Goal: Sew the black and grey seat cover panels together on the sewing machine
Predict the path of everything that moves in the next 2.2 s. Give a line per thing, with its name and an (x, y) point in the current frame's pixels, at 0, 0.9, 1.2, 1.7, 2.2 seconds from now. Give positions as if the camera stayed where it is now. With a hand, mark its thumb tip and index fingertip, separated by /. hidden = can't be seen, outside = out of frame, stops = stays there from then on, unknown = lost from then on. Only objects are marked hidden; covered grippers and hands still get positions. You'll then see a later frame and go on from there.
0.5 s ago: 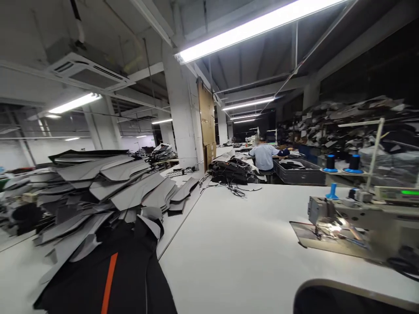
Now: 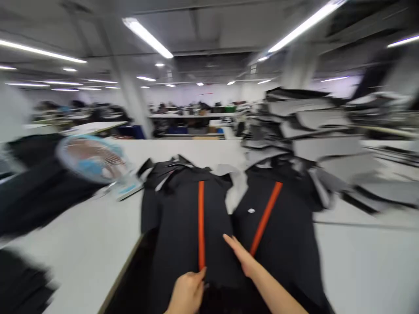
black seat cover with orange stripe: (200, 240) (196, 243) (196, 254) (206, 237) (285, 201)
left hand: (202, 282)/(209, 271) (177, 246)/(179, 234) (177, 239)/(183, 242) (183, 261)/(187, 241) (264, 170)/(251, 164)
right hand: (225, 237)/(219, 239) (219, 247)/(219, 246) (216, 268)/(215, 264) (238, 261)/(224, 267) (338, 217)/(332, 207)

